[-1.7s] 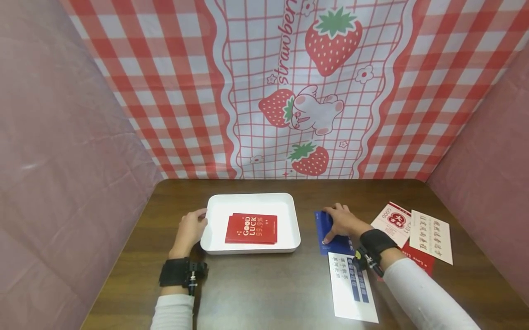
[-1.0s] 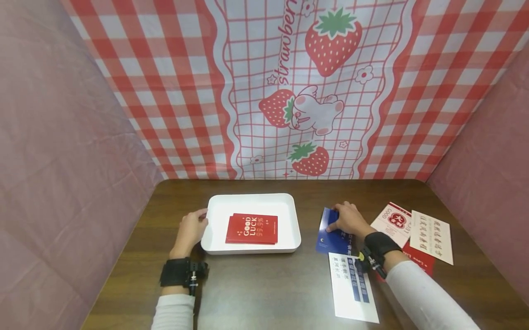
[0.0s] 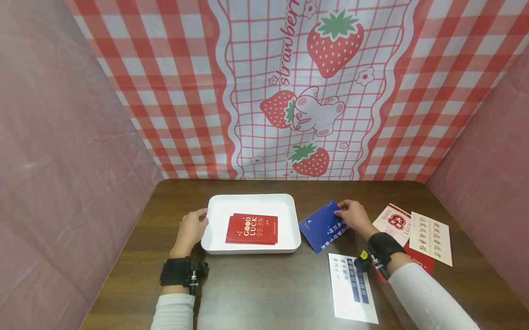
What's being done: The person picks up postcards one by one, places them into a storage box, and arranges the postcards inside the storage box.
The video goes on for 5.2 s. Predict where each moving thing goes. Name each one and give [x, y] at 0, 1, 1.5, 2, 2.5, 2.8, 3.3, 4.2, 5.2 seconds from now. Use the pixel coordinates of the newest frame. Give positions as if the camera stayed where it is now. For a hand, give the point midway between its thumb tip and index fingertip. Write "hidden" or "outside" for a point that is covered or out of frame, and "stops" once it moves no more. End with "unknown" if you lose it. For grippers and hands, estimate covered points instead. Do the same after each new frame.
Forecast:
blue postcard with white text: [324, 226] [324, 210] [325, 202] [326, 198] [325, 194] [320, 194] [311, 195] [294, 204] [278, 209]
right hand: [341, 210] [350, 202] [350, 198] [351, 194] [351, 191] [347, 190] [339, 189] [321, 194] [304, 201]

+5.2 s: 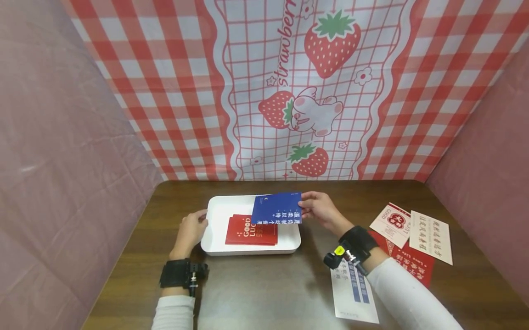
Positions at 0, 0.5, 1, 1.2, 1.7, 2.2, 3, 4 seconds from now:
blue postcard with white text: [277, 209] [268, 213] [259, 217] [256, 221] [256, 226] stops
right hand: [304, 201] [294, 205] [286, 210] [283, 212] [283, 216] [285, 221] [285, 218] [301, 216]

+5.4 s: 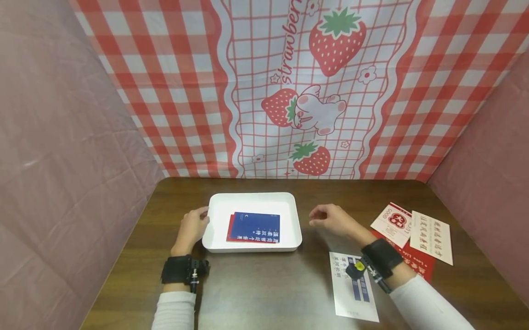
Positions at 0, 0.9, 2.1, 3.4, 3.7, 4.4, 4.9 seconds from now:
white postcard with blue stripes: [354, 287] [354, 287] [354, 287] [354, 287] [354, 287] [350, 283] [347, 279]
right hand: [315, 220] [324, 227] [337, 253] [343, 269] [343, 270] [342, 266] [342, 271]

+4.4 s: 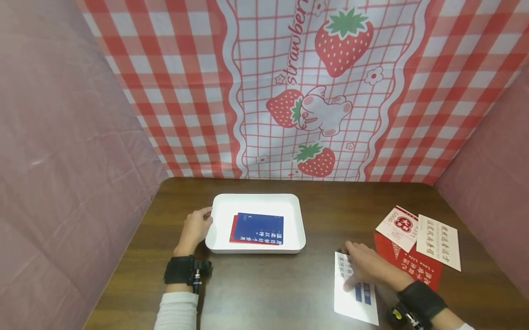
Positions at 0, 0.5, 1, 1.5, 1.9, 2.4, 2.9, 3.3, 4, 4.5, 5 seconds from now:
white postcard with blue stripes: [355, 288] [353, 284] [352, 278] [352, 276] [353, 274] [355, 277] [354, 279] [351, 276] [347, 269] [345, 262] [341, 250]
right hand: [346, 269] [346, 275] [349, 273] [348, 272] [348, 262] [353, 254] [357, 251] [357, 248] [357, 242] [358, 237] [361, 228]

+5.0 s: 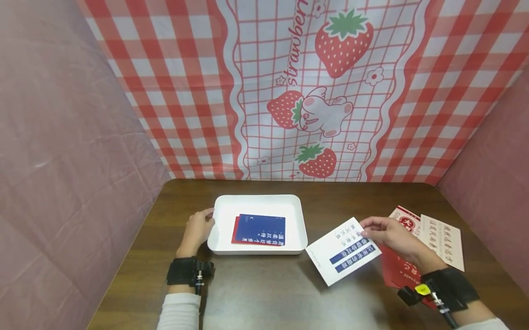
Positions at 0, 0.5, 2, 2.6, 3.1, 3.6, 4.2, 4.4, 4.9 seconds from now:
white postcard with blue stripes: [343, 250] [339, 241] [325, 217] [314, 211] [305, 208] [292, 211] [280, 209] [277, 209] [269, 218]
right hand: [362, 229] [360, 224] [351, 206] [342, 203] [334, 200] [320, 203] [307, 205] [304, 205] [294, 212]

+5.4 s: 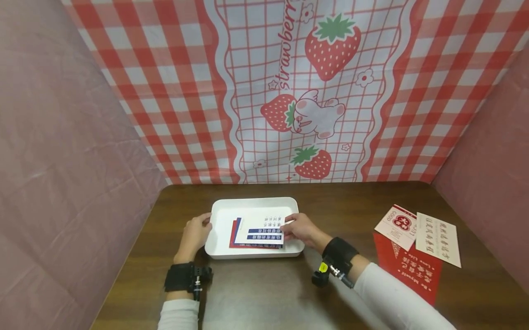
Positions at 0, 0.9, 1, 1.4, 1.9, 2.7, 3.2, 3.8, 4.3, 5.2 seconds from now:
right hand: [286, 225] [283, 227] [283, 226] [282, 222] [286, 217] [300, 210] [306, 207] [318, 203] [337, 199] [371, 198]

